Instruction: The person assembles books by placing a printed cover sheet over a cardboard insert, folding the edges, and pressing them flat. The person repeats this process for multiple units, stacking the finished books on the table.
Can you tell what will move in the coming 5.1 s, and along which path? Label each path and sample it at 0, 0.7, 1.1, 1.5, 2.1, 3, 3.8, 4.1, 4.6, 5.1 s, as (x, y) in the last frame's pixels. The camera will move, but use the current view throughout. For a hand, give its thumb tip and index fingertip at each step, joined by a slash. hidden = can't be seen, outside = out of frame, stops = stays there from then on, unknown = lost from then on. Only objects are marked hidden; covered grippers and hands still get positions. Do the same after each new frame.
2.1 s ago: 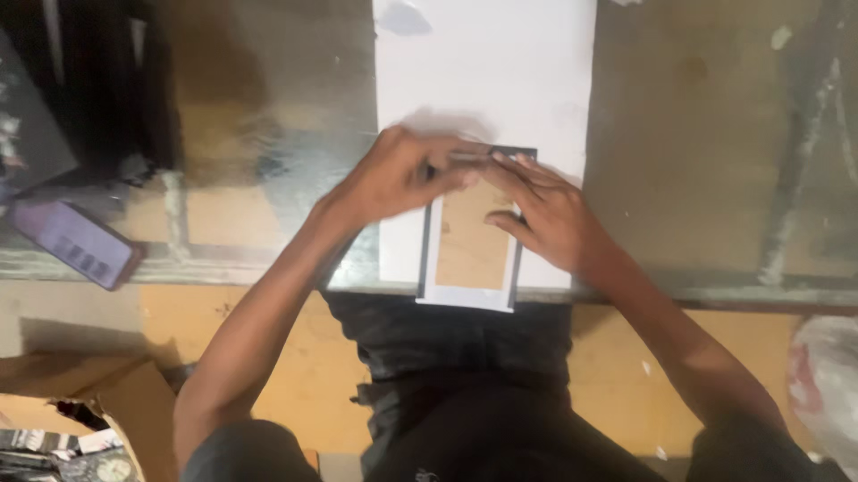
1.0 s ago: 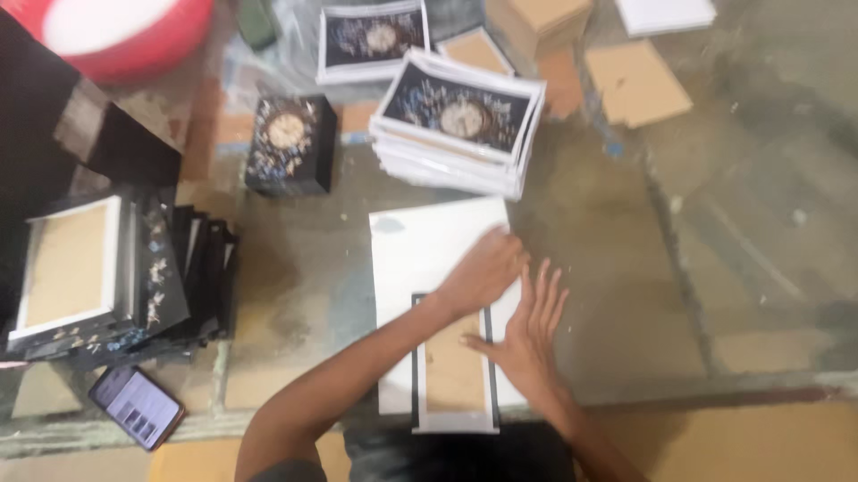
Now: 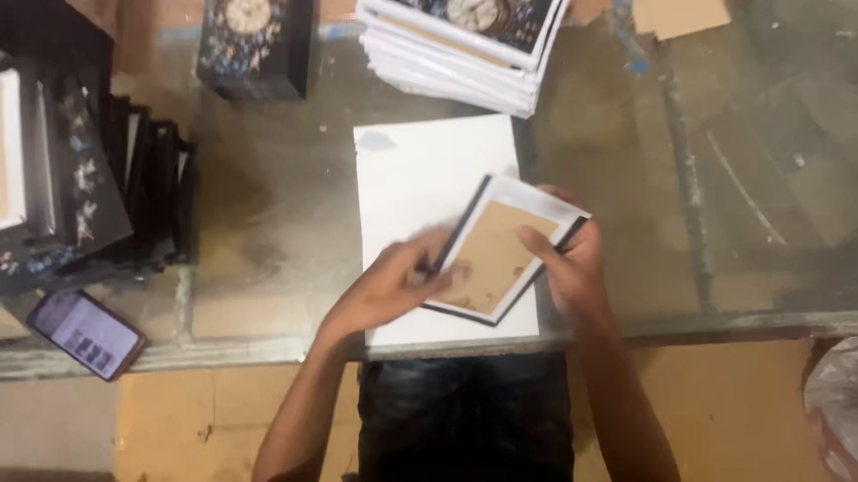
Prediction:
clock-print cover with cardboard insert: (501, 250) (464, 272) (456, 280) (450, 295) (450, 283) (445, 291) outside outside stops
clock-print cover with cardboard insert: (469, 19) (469, 19) (469, 19) (469, 19) (469, 19) (469, 19) (469, 19) (469, 19) outside outside
left hand: (462, 269)/(471, 233) (428, 221)/(445, 231) (430, 238)/(438, 229) (445, 283)/(455, 250) (449, 178)/(453, 162) (474, 215)/(455, 195) (91, 219)/(28, 159) (459, 36)/outside (505, 4)/outside (507, 1)/outside
right hand: (525, 233)/(535, 196) (522, 219)/(511, 218) (494, 241)/(490, 219) (477, 279)/(473, 241) (466, 292)/(460, 250) (462, 336)/(494, 239) (483, 292)/(482, 272) (500, 262)/(505, 243) (512, 247)/(519, 226) (518, 236)/(527, 215)

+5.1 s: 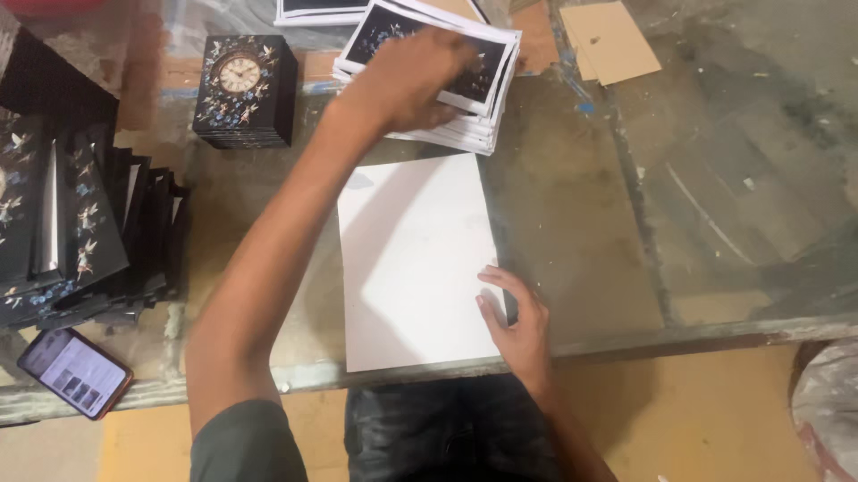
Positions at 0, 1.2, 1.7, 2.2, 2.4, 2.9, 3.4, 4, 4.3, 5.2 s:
clock-print cover with cardboard insert: (432, 56) (439, 54) outside outside outside (456, 202) (434, 379) (433, 305) stops
left hand: (454, 104)/(471, 55) (448, 104)/(455, 83) (461, 16)/outside unknown
right hand: (481, 296)/(487, 276) (483, 291)/(489, 272) (482, 296)/(488, 276) (431, 169)/(456, 105) (418, 132)/(454, 81) (555, 213)/(501, 196) (467, 373)/(461, 347) (476, 278)/(462, 260) (473, 292)/(461, 267) (443, 327)/(467, 255)

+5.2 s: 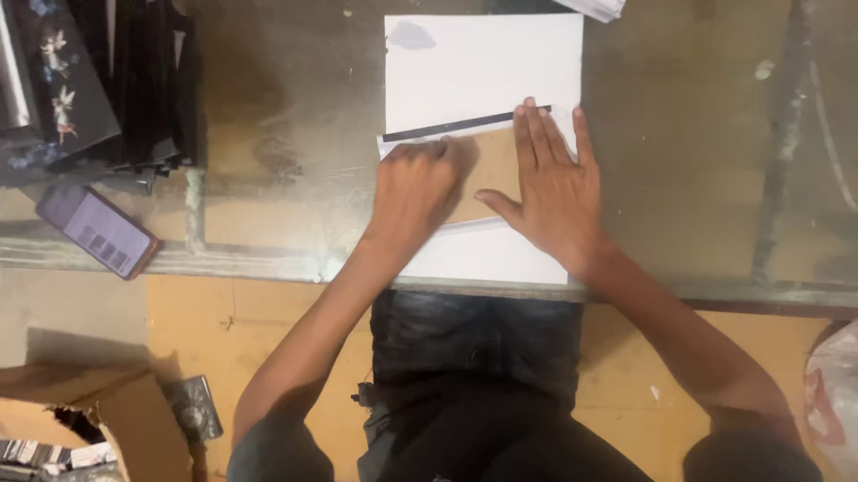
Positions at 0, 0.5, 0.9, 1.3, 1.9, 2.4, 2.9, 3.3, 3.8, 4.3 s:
clock-print cover with cardboard insert: (479, 174) (469, 182) (479, 185) (514, 228) (518, 227) (511, 212) (507, 199) (487, 193) (486, 191) (500, 192)
left hand: (455, 163)/(453, 140) (437, 205)/(372, 142) (457, 145)/(440, 142) (417, 178)/(440, 107) (494, 196)/(528, 157) (473, 205)/(491, 168) (474, 202)/(480, 177) (460, 234)/(418, 163) (513, 251)/(466, 165) (498, 142)/(475, 128)
right hand: (478, 191)/(528, 103) (469, 199)/(554, 106) (473, 237)/(544, 164) (564, 233)/(564, 219) (530, 199)/(527, 169) (516, 204)/(522, 175) (493, 225)/(513, 158) (500, 212)/(552, 141) (471, 229)/(474, 178) (473, 247)/(533, 183)

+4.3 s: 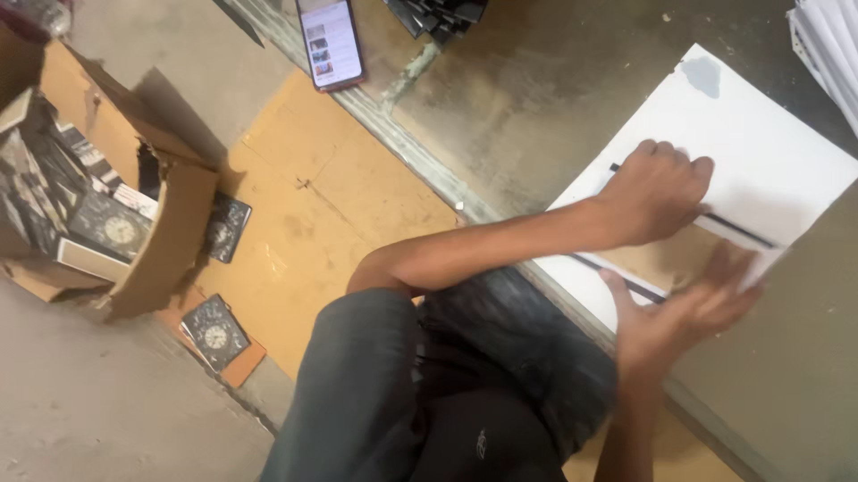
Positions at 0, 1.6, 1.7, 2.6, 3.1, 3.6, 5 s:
clock-print cover with cardboard insert: (673, 248) (657, 270) (651, 274) (651, 260) (634, 260) (641, 256) (712, 286)
left hand: (706, 205)/(695, 179) (672, 196)/(683, 190) (672, 202)/(701, 188) unknown
right hand: (602, 272)/(733, 264) (736, 258)/(745, 238) (727, 252)/(745, 237) (664, 259)/(695, 226) (643, 256)/(824, 262) (591, 291)/(749, 260) (798, 291)/(791, 300)

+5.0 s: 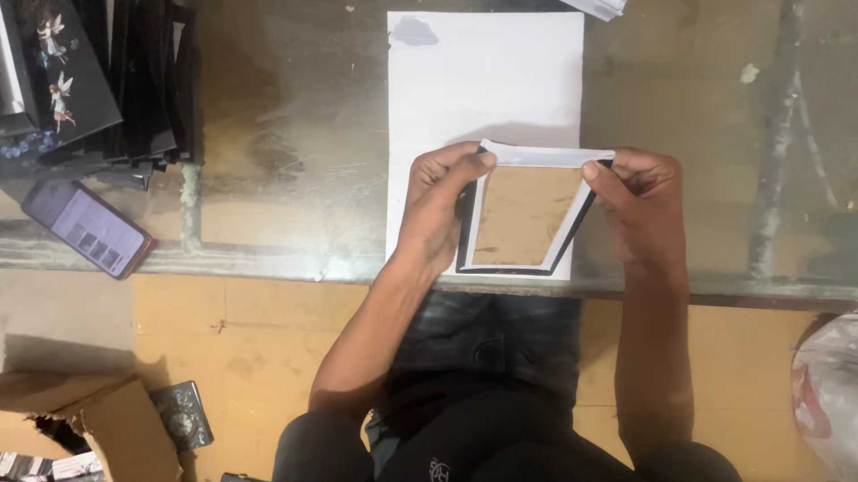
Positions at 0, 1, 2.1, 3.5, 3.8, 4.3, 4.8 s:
clock-print cover with cardboard insert: (526, 212) (511, 217) (493, 225) (474, 218) (482, 215) (446, 67) outside
left hand: (490, 158)/(502, 168) (472, 158)/(475, 154) (539, 115)/(538, 76) (494, 100)/(475, 85) (520, 142)/(487, 134) (349, 87)/(358, 62) outside
right hand: (588, 165)/(590, 175) (552, 174)/(553, 146) (501, 225)/(509, 181) (469, 289)/(518, 179) (473, 279)/(527, 175) (541, 239)/(604, 163) unknown

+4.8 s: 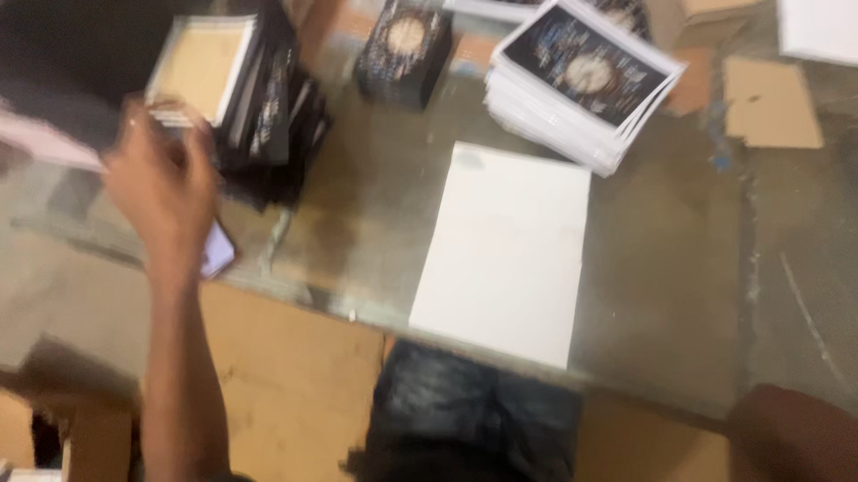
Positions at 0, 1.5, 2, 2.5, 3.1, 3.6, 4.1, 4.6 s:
clock-print cover with cardboard insert: (587, 70) (618, 44) (710, 109) (528, 290) (533, 310) (530, 288) (521, 294) (529, 289)
left hand: (225, 126)/(205, 119) (614, 83)/(614, 84) (641, 63)/(644, 62) (506, 155)/(514, 161) (503, 289)/(539, 265) (487, 281)/(522, 249) (496, 292)/(515, 268) (547, 321)/(519, 260)

